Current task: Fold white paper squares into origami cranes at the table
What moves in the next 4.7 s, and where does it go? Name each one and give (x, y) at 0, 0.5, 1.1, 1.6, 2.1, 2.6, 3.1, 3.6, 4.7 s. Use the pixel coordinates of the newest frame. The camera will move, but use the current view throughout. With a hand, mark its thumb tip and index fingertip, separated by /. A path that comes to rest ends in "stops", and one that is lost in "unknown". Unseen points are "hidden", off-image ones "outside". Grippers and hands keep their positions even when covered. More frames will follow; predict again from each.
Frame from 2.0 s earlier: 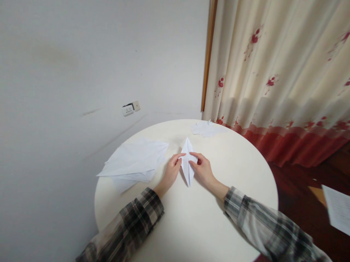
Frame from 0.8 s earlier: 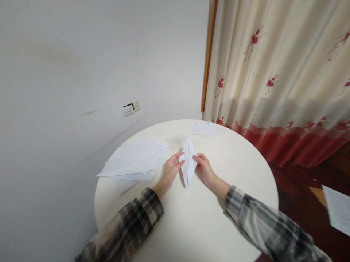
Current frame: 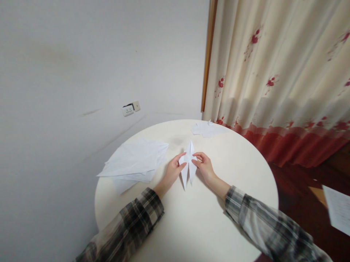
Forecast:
creased white origami paper: (188, 163) (188, 164) (187, 167) (191, 167) (189, 165) (186, 161) (189, 149) (195, 155) (186, 150)
left hand: (188, 163)/(187, 154) (183, 157)/(184, 153) (186, 160)/(186, 156) (188, 166)/(188, 154) (183, 159)/(186, 151) (181, 158)/(183, 148) (186, 167)/(189, 152) (189, 171)/(198, 160) (181, 158)/(178, 153)
right hand: (192, 161)/(195, 156) (191, 161)/(193, 155) (192, 158)/(194, 158) (191, 158)/(192, 159) (194, 158)/(194, 161) (193, 158)/(193, 158) (195, 158)/(196, 157) (200, 156)/(202, 152) (193, 157)/(193, 156)

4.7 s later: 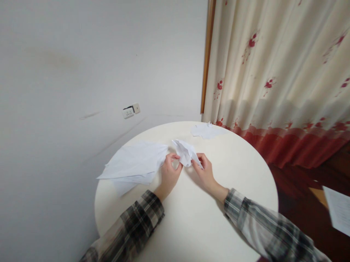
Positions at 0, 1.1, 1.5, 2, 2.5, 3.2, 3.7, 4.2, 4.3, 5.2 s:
creased white origami paper: (186, 154) (182, 152) (181, 152) (185, 157) (182, 157) (177, 161) (176, 160) (179, 164) (180, 164) (188, 160)
right hand: (193, 161)/(193, 159) (198, 158)/(200, 159) (199, 157)/(201, 159) (202, 156)/(203, 157) (197, 162)/(196, 158) (193, 158)/(189, 165) (191, 161)/(188, 163) (190, 162)/(188, 160) (190, 163)/(189, 162) (194, 160)/(196, 160)

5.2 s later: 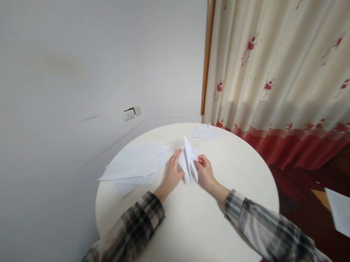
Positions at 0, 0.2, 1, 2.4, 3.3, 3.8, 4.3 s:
creased white origami paper: (188, 161) (188, 162) (183, 166) (190, 162) (188, 165) (186, 163) (185, 166)
left hand: (183, 168)/(183, 151) (184, 166)/(182, 153) (183, 166)/(180, 157) (177, 165)/(179, 160) (178, 160)/(180, 159) (176, 161)/(177, 156) (176, 164)/(179, 158)
right hand: (194, 161)/(197, 161) (194, 162)/(196, 161) (193, 160)/(190, 156) (202, 157)/(204, 157) (206, 156)/(207, 155) (201, 154)/(202, 154) (201, 154)/(200, 159)

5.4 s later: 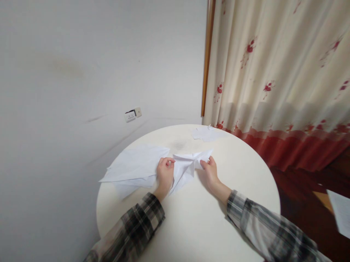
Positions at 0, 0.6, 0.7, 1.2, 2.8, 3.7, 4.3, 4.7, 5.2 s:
creased white origami paper: (186, 166) (188, 163) (188, 164) (192, 165) (191, 158) (197, 173) (198, 174) (200, 173) (197, 161)
left hand: (172, 163)/(174, 163) (178, 165)/(183, 160) (180, 167)/(185, 164) (192, 172)/(188, 169) (189, 169)/(190, 169) (194, 164)/(198, 162) (194, 164)/(191, 157) (197, 164)/(189, 161) (190, 162)/(193, 157)
right hand: (201, 162)/(203, 156) (200, 162)/(201, 155) (199, 163)/(200, 155) (202, 159)/(203, 156) (191, 167)/(186, 161) (198, 165)/(196, 163) (204, 160)/(205, 153) (213, 153)/(218, 145) (203, 154)/(202, 146)

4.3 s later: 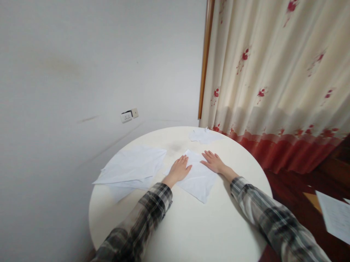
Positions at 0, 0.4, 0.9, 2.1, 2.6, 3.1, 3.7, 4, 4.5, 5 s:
creased white origami paper: (195, 175) (197, 174) (194, 162) (194, 162) (192, 168) (195, 168) (193, 166) (193, 164) (166, 150) (146, 163)
left hand: (191, 166)/(188, 158) (194, 165)/(186, 163) (187, 163)/(190, 158) (186, 159)/(181, 164) (192, 167)/(195, 162) (182, 162)/(178, 156) (179, 162)/(183, 155) (178, 162)/(182, 156) (152, 154)/(154, 149) (149, 171)/(142, 163)
right hand: (201, 162)/(202, 154) (209, 154)/(214, 147) (200, 156)/(199, 148) (219, 147)/(221, 142) (184, 168)/(185, 155) (208, 157)/(212, 151) stops

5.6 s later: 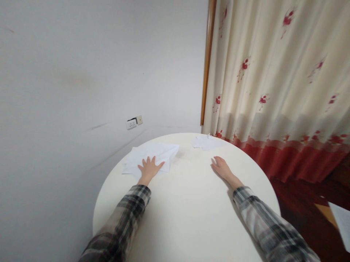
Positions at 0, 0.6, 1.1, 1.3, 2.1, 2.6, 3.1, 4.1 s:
left hand: (163, 162)/(154, 157) (190, 181)/(191, 169) (192, 181)/(191, 170) unknown
right hand: (213, 164)/(213, 158) (196, 180)/(197, 163) (195, 181)/(197, 167) unknown

